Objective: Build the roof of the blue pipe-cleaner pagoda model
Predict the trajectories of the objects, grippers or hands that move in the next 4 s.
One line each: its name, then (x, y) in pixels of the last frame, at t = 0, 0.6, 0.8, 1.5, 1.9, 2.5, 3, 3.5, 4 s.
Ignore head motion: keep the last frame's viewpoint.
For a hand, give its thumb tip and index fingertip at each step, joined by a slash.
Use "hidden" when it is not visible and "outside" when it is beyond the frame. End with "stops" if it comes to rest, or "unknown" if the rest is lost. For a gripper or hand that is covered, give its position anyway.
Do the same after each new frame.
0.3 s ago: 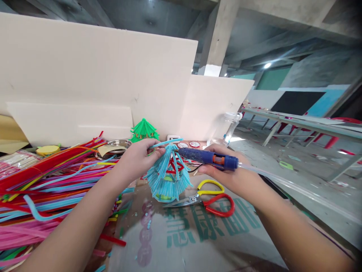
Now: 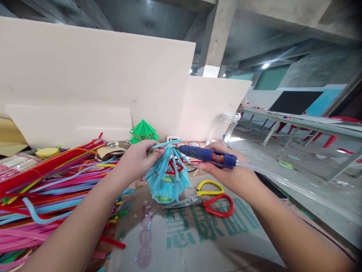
blue hot glue gun: (208, 156) (190, 138) (187, 148) (190, 150) stops
light blue pipe cleaner piece: (166, 144) (141, 108) (149, 120) (162, 141) (173, 161) (185, 176) (185, 172) (176, 182) (176, 183)
blue pipe-cleaner pagoda: (169, 175) (169, 175) (169, 175) (169, 175) (169, 175) (166, 175) (162, 175) stops
left hand: (165, 150)/(162, 152) (130, 121)/(136, 130) (138, 128)/(142, 132) (150, 138)/(146, 141) (166, 155)/(166, 157) (166, 144)/(170, 141) (164, 144)/(161, 145) (166, 147)/(163, 149) (167, 148)/(164, 149)
right hand: (197, 164)/(201, 154) (191, 144)/(191, 144) (187, 148)/(188, 146) (209, 148)/(209, 153) (180, 167)/(183, 176) (180, 179)/(185, 187) (183, 173)/(189, 180) (175, 186)/(182, 197) (174, 185)/(182, 196)

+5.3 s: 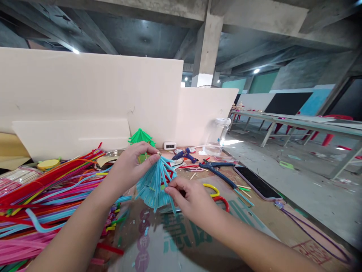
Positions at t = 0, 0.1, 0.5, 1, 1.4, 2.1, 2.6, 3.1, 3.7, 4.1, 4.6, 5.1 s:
light blue pipe cleaner piece: (167, 186) (167, 186) (164, 185) (163, 187) (163, 186) (162, 187) (159, 184) hidden hidden hidden hidden hidden
left hand: (160, 155)/(158, 158) (160, 154)/(157, 158) (157, 153)/(155, 155) (158, 154)/(156, 155) (157, 154)/(156, 155) (158, 154)/(157, 156) (156, 153)/(155, 154) (157, 153)/(158, 150) (158, 155)/(159, 151) (156, 154)/(157, 150) (159, 158)/(158, 149) (166, 160)/(161, 154)
right hand: (166, 188)/(172, 199) (167, 187)/(172, 197) (163, 194)/(168, 209) (160, 193)/(162, 207) (160, 192)/(161, 206) (160, 196)/(158, 207) (163, 197)/(162, 207) (183, 173)/(188, 184) (196, 170)/(198, 176) (203, 165)/(209, 174) (199, 157)/(198, 167) (187, 167)/(187, 171)

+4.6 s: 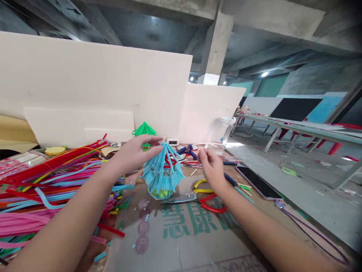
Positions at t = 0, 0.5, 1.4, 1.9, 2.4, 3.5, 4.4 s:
left hand: (164, 147)/(163, 140) (170, 151)/(165, 145) (166, 150)/(164, 145) (168, 157)/(163, 142) (163, 148)/(163, 142) (164, 151)/(164, 144) (162, 148)/(162, 141)
right hand: (202, 150)/(201, 160) (189, 162)/(189, 166) (188, 164)/(188, 166) (188, 164)/(187, 166) (170, 176)/(167, 185) (170, 190)/(169, 203) (208, 200)/(195, 195)

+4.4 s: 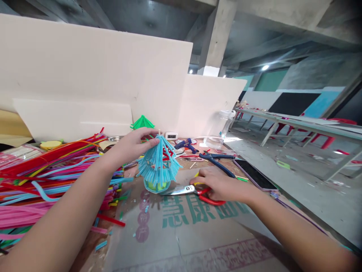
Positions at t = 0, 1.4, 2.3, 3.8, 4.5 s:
red and yellow handled scissors: (194, 189) (204, 179) (202, 181) (197, 178) (197, 178)
left hand: (161, 140)/(160, 134) (164, 134)/(164, 134) (164, 134)/(163, 133) (161, 160)/(157, 135) (163, 161)/(162, 136)
right hand: (206, 191)/(193, 186) (210, 188)/(197, 181) (204, 190)/(193, 187) (198, 189)/(190, 183) (198, 190)/(191, 184)

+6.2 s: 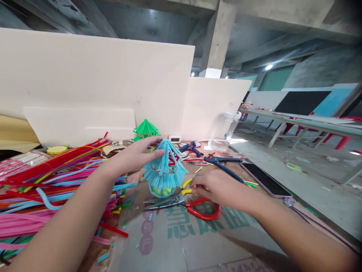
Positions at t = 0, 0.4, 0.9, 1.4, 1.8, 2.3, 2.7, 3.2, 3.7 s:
left hand: (167, 151)/(166, 139) (168, 152)/(167, 140) (171, 153)/(171, 141) (171, 153)/(171, 142) (171, 155)/(169, 141) (172, 156)/(172, 143) (172, 156)/(172, 143) (172, 155)/(173, 143) (169, 153)/(169, 141)
right hand: (194, 184)/(191, 187) (174, 160)/(171, 159) (172, 175)/(171, 162) (169, 179)/(172, 162) (182, 162)/(176, 155) (180, 164)/(175, 155) (182, 163)/(174, 155) (184, 161)/(178, 158) (170, 180)/(172, 164)

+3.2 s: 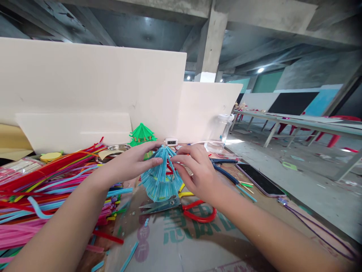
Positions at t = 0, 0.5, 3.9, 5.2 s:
right hand: (178, 164)/(171, 162) (164, 183)/(166, 167) (202, 254)/(185, 237) (166, 181)/(166, 177)

